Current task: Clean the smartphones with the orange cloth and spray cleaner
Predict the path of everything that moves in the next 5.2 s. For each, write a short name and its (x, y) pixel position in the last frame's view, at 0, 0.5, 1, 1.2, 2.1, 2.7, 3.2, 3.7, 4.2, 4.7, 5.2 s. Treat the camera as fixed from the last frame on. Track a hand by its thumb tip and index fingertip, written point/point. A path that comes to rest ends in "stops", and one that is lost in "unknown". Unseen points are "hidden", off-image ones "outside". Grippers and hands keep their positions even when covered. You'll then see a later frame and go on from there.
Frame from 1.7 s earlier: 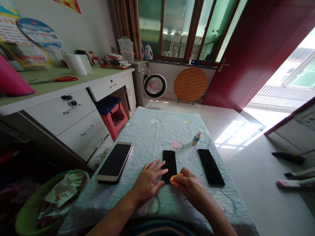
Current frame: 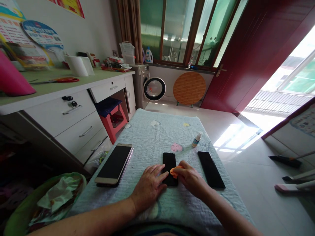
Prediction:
orange cloth: (174, 172) (165, 170) (176, 182) (176, 181) (168, 154) (165, 154) (175, 154) (164, 157) (167, 154) (163, 160) (173, 155)
left hand: (166, 186)/(170, 174) (165, 183)/(164, 163) (165, 187)/(169, 173) (165, 186)/(168, 172) (166, 187)/(169, 175) stops
right hand: (177, 173)/(172, 176) (167, 171)/(163, 175) (178, 184)/(173, 188) (178, 183)/(174, 188) (169, 155)/(166, 158) (166, 154)/(164, 157) (176, 154)/(173, 155) (166, 157)/(162, 158) (169, 154)/(164, 155) (166, 159)/(160, 162) (174, 156)/(170, 155)

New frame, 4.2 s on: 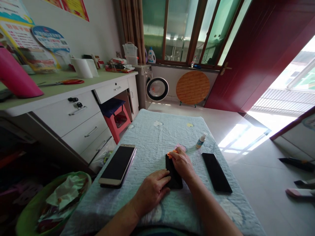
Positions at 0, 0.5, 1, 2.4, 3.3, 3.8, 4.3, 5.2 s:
orange cloth: (170, 155) (166, 161) (176, 156) (177, 155) (173, 158) (171, 163) (179, 175) (183, 181)
left hand: (167, 188)/(173, 179) (166, 189)/(173, 178) (166, 189)/(172, 179) (166, 189)/(171, 178) (168, 188)/(172, 179) (167, 186)/(170, 170) (168, 190)/(171, 176) (168, 188)/(171, 176)
right hand: (172, 156)/(168, 156) (169, 161)/(164, 163) (178, 157)/(173, 157) (180, 156)/(175, 156) (175, 159)/(171, 161) (173, 165)/(169, 168) (183, 176)/(178, 179) (187, 185)/(181, 188)

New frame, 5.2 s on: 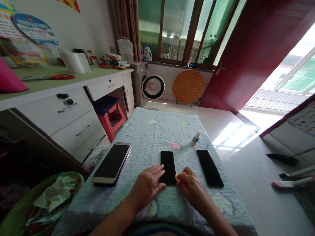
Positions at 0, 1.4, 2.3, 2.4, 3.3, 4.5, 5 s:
orange cloth: (178, 178) (172, 150) (171, 150) (171, 150) (174, 151) (167, 153) (162, 158)
left hand: (163, 185)/(167, 173) (163, 186)/(167, 172) (166, 185)/(166, 172) (166, 185)/(167, 172) (166, 185)/(167, 172) (163, 185)/(167, 177) (164, 185)/(165, 179)
right hand: (182, 181)/(176, 184) (173, 149)/(171, 152) (173, 149)/(170, 152) (173, 149)/(171, 152) (175, 150)/(173, 153) (168, 152)/(165, 155) (161, 165)/(160, 169)

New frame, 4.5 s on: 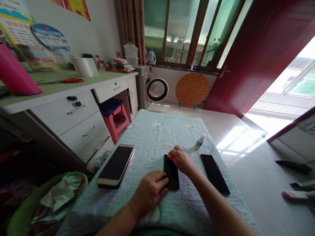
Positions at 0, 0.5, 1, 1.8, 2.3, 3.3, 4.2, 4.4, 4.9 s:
orange cloth: (170, 156) (165, 161) (164, 153) (164, 175) (165, 171) (166, 169) (170, 180) (170, 184) (178, 184)
left hand: (166, 189)/(170, 182) (167, 189)/(168, 184) (166, 187)/(170, 185) (166, 185)/(163, 162) (164, 186)/(163, 163) (166, 185)/(165, 165) (164, 183)/(173, 176) (165, 183)/(173, 178) (166, 186)/(172, 177)
right hand: (172, 156)/(168, 159) (164, 169)/(163, 172) (163, 157)/(162, 161) (165, 184)/(162, 188) (164, 179)/(163, 182) (165, 178)/(164, 181) (168, 190)/(165, 194) (171, 191)/(167, 196) (180, 190)/(177, 197)

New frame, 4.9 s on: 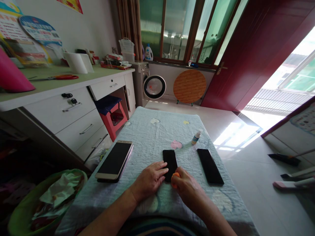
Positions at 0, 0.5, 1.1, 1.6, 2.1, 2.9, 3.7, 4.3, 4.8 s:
orange cloth: (175, 177) (172, 178) (172, 178) (175, 178) (167, 177) (179, 174) (171, 149) (173, 175) (175, 161)
right hand: (177, 182)/(174, 188) (174, 182)/(170, 186) (173, 182)/(169, 185) (177, 182)/(173, 184) (169, 179)/(166, 181) (184, 179)/(179, 179) (172, 150)/(170, 153) (176, 177)/(171, 181) (178, 159)/(175, 162)

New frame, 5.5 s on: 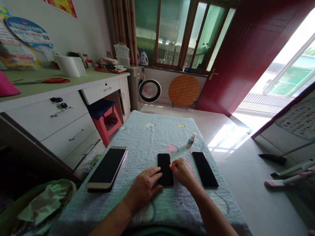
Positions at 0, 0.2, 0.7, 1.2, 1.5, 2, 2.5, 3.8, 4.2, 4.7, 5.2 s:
orange cloth: (172, 166) (173, 174) (176, 178) (177, 176) (168, 178) (171, 179) (172, 177) (169, 171) (167, 177) (166, 154) (165, 176)
silver iPhone with black screen: (165, 169) (165, 169) (165, 169) (165, 169) (160, 167) (156, 168) (166, 170) stops
left hand: (164, 187)/(164, 175) (161, 186)/(164, 176) (159, 184)/(162, 173) (164, 190)/(160, 175) (163, 187)/(159, 168) (154, 179)/(157, 170) (159, 188)/(162, 169) (163, 192)/(163, 185) (162, 189)/(166, 188) (161, 190)/(170, 189) (163, 189)/(167, 189)
right hand: (174, 164)/(172, 169) (175, 171)/(173, 177) (176, 178)/(176, 182) (174, 167)/(174, 172) (165, 171)/(163, 173) (166, 172)/(166, 174) (168, 170)/(169, 175) (171, 171)/(170, 176) (170, 178)/(166, 181) (166, 154)/(165, 157) (167, 178)/(163, 182)

